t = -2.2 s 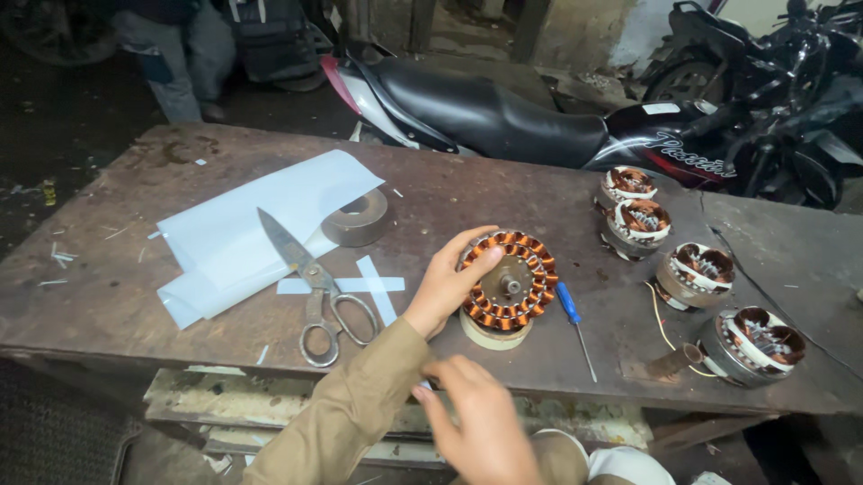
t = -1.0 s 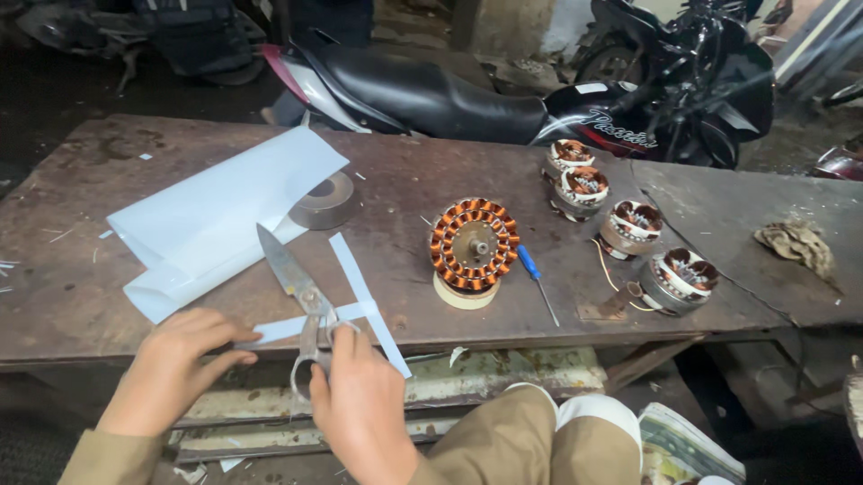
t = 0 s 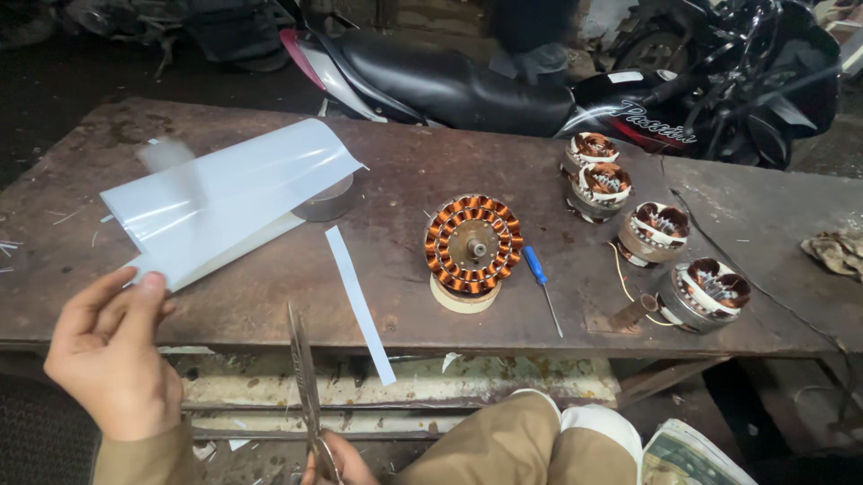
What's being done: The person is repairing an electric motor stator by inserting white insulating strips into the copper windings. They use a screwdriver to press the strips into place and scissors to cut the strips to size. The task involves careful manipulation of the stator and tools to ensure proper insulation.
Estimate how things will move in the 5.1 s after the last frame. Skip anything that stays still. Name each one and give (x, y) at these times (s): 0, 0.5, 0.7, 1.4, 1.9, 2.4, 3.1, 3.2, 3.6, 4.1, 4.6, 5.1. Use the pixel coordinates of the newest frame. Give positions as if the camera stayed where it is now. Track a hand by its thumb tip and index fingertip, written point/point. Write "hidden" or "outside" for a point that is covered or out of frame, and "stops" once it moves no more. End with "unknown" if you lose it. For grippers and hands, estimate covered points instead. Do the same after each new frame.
large metal scissors: (307, 397) (301, 385) (307, 390) (302, 384) (292, 374) (257, 228) (260, 237) stops
shorter white insulating strip: (169, 202) (295, 272) (281, 266) (321, 282) (324, 266) stops
small white insulation piece: hidden hidden hidden hidden (233, 302) (203, 331) (358, 354) (360, 359) (379, 368) (367, 369) (372, 360) (390, 362)
left hand: (167, 286)/(147, 274) (237, 317)/(227, 297) (230, 310)/(220, 290) (252, 314)/(247, 294) (231, 318)/(224, 296) (193, 337)/(195, 319) (338, 359)/(346, 344) (342, 364)/(352, 349) (360, 380)/(364, 367) (354, 365)/(356, 357) (351, 369)/(356, 342) (369, 367)/(371, 350)
right hand: (291, 473)/(305, 459) (292, 455)/(317, 448) (300, 454)/(317, 449) (295, 445)/(317, 445) (301, 448)/(283, 432) (267, 275)/(291, 263) (372, 349)/(373, 329) (376, 353)/(374, 335) (385, 361)/(387, 348) (376, 368)/(374, 348) (388, 366)/(382, 346) (396, 363)/(392, 343)

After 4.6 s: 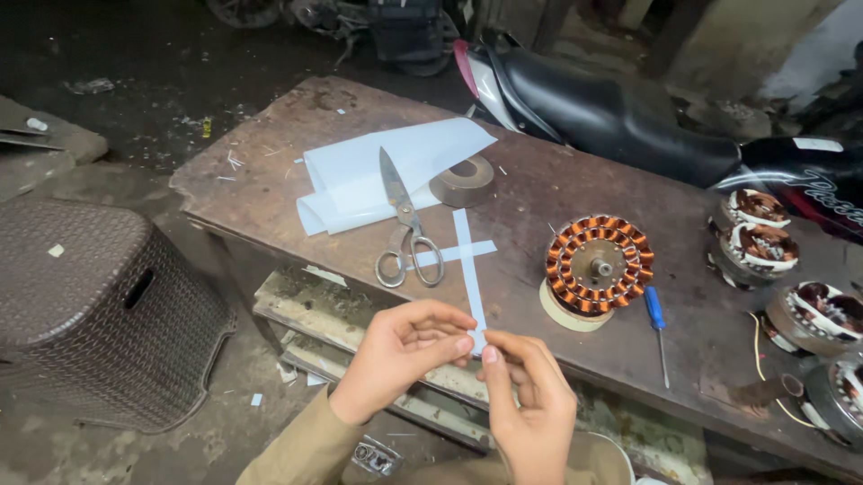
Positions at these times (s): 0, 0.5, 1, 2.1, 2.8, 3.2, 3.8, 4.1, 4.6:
copper-wound stator with metal shaft: (599, 265) (599, 265) (599, 265) (599, 265) (603, 267) (594, 286) (582, 277) (583, 283) (584, 285)
small white insulation piece: (477, 342) (494, 350) (496, 353) (505, 361) (659, 318) (655, 283) (624, 266) (619, 269) (612, 273)
left hand: (460, 343)/(468, 321) (477, 346)/(481, 333) (474, 360)/(485, 347) (490, 361)/(494, 360) (626, 249)/(612, 206) (613, 273)/(611, 248) (602, 278)/(609, 254) (592, 286)/(608, 259) (594, 277)/(596, 267)
right hand: (489, 353)/(489, 334) (499, 353)/(500, 334) (507, 359)/(510, 348) (513, 370)/(513, 360) (655, 329)/(670, 320) (663, 299)/(677, 287) (638, 296)/(643, 265) (628, 300)/(638, 270) (624, 312)/(624, 276)

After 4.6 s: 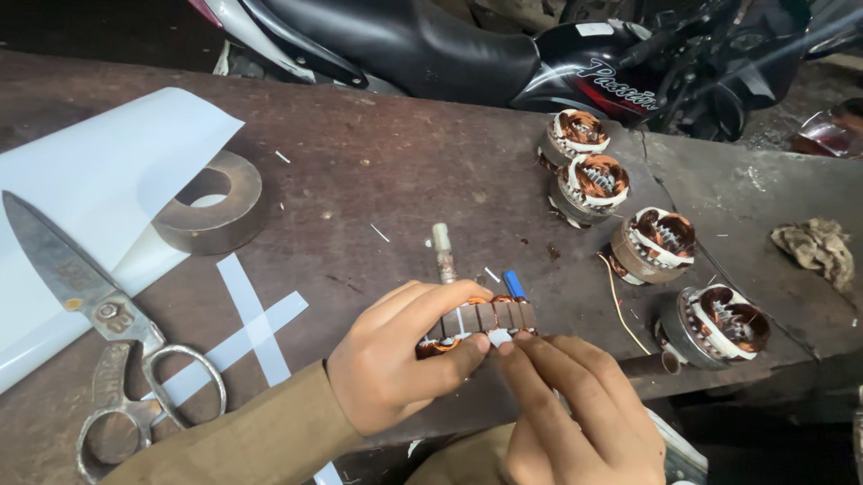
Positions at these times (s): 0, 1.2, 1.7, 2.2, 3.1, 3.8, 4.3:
copper-wound stator with metal shaft: (461, 330) (464, 351) (476, 369) (477, 360) (483, 363) (485, 343) (482, 356)
small white insulation piece: (499, 338) (496, 369) (507, 398) (511, 387) (518, 386) (509, 355) (511, 381)
left hand: (478, 354)/(478, 349) (490, 385)/(482, 314) (512, 422)/(498, 341) (515, 406)/(497, 332) (521, 395)/(506, 338) (498, 377)/(516, 363) (507, 391)/(502, 327)
right hand: (529, 393)/(518, 347) (489, 397)/(514, 315) (486, 449)/(504, 331) (500, 433)/(503, 325) (516, 419)/(505, 328) (546, 379)/(515, 301) (511, 414)/(508, 322)

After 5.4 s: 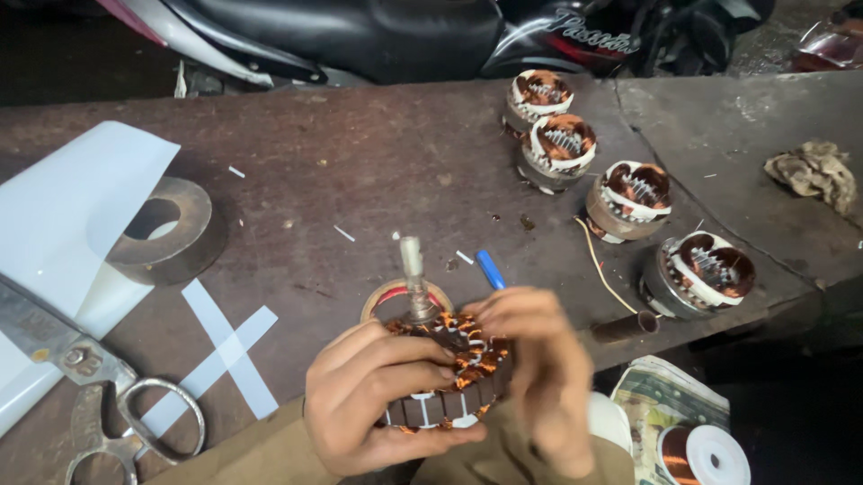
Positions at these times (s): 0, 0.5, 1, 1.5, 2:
copper-wound stator with metal shaft: (436, 373) (420, 368) (415, 373) (407, 381) (404, 377)
small white insulation piece: (465, 419) (452, 413) (451, 419) (448, 428) (447, 411)
blue-handled screwdriver: (496, 279) (513, 284) outside outside (521, 362)
left hand: (472, 434)/(439, 369) (471, 428)/(431, 365) (460, 426)/(429, 364) (441, 439)/(426, 372) (448, 429)/(426, 353)
right hand: (530, 357)/(498, 324) (515, 290)/(532, 287) outside/(678, 475) outside/(541, 475) (490, 332)/(533, 325)

